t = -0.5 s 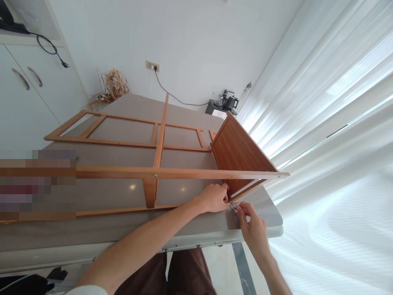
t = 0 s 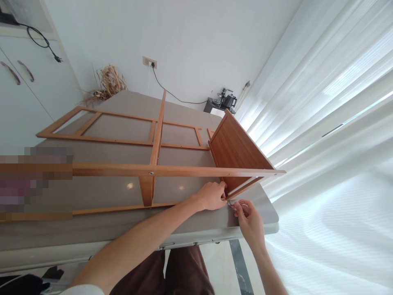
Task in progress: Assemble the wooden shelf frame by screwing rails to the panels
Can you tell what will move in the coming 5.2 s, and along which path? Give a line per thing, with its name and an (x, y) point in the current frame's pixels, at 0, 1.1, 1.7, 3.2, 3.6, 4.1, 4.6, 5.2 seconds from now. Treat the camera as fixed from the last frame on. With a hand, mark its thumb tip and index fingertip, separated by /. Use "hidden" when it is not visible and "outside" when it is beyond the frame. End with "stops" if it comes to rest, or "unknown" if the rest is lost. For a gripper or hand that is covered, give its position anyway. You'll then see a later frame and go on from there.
right hand: (236, 203)/(237, 205) (240, 205)/(240, 210) (236, 208)/(236, 211) (234, 204)/(236, 212) (238, 203)/(237, 208) (238, 204)/(234, 208) stops

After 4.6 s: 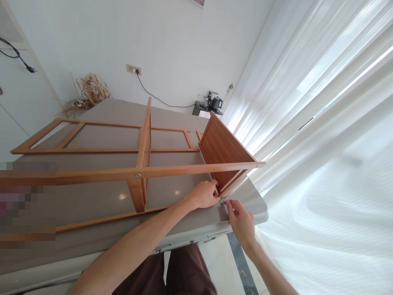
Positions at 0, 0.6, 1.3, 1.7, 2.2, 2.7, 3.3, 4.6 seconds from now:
wooden shelf frame with two attached panels: (141, 172) (144, 173) (145, 174) (145, 174) (144, 174) (151, 173) (140, 171) (144, 172)

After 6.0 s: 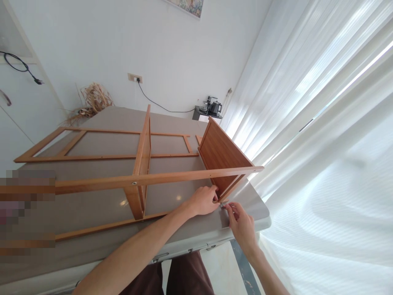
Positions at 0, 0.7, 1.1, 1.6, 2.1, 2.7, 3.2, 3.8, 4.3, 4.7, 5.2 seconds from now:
wooden shelf frame with two attached panels: (138, 179) (142, 178) (145, 179) (148, 179) (150, 179) (136, 174) (139, 164) (138, 164) (137, 168) (136, 166) (133, 167)
small metal hex key: (223, 206) (223, 206) (222, 205) (223, 205) (223, 205) (225, 205) (229, 206) (227, 207) (232, 206) stops
right hand: (228, 206)/(227, 209) (226, 208)/(226, 211) (225, 207)/(225, 210) (226, 203)/(227, 209) (226, 202)/(228, 209) (229, 204)/(229, 208) (232, 203)/(230, 206) (234, 202)/(232, 208) (240, 203)/(230, 207) (238, 202)/(229, 208) (234, 202)/(227, 206)

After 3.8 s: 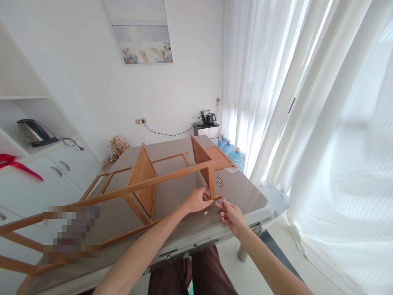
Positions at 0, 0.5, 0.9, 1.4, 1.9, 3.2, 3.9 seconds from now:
left hand: (213, 201)/(213, 194) (212, 200)/(213, 192) (213, 200)/(212, 191) (212, 200)/(211, 192) (212, 201)/(211, 192) (213, 205)/(213, 194) (170, 219)/(170, 221)
right hand: (221, 198)/(222, 204) (221, 197)/(218, 203) (219, 196)/(218, 203) (216, 197)/(215, 202) (215, 196)/(216, 202) (228, 195)/(228, 201) (231, 194)/(232, 201)

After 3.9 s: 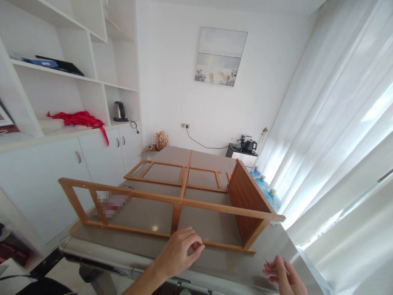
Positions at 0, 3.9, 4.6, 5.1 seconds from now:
wooden shelf frame with two attached panels: (182, 201) (199, 173) (214, 160) (220, 165)
wooden shelf panel: hidden (309, 162) (383, 205) (323, 201)
left hand: (201, 247)/(200, 249) (155, 172)/(151, 171) (179, 163)/(172, 160) (186, 166)/(179, 164)
right hand: (277, 260)/(272, 268) (329, 203)/(331, 213) outside (349, 251)/(337, 257)

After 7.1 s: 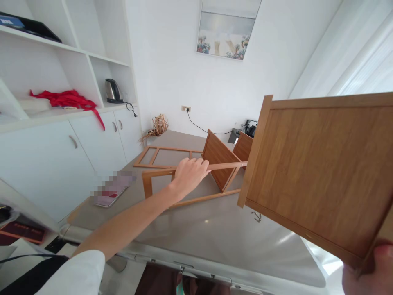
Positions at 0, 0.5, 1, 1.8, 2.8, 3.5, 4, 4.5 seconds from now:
wooden shelf frame with two attached panels: (232, 165) (222, 164) (222, 164) (222, 164) (216, 166) stops
wooden shelf panel: (286, 190) (222, 170) (168, 154) (168, 166) (166, 168) (168, 172) (165, 170) (165, 173)
left hand: (209, 170)/(202, 170) (153, 165)/(166, 163) (172, 139)/(177, 137) (170, 144)/(171, 155) (174, 149)/(169, 156) (177, 153)/(172, 160) (171, 152)/(169, 163) (177, 158)/(170, 172)

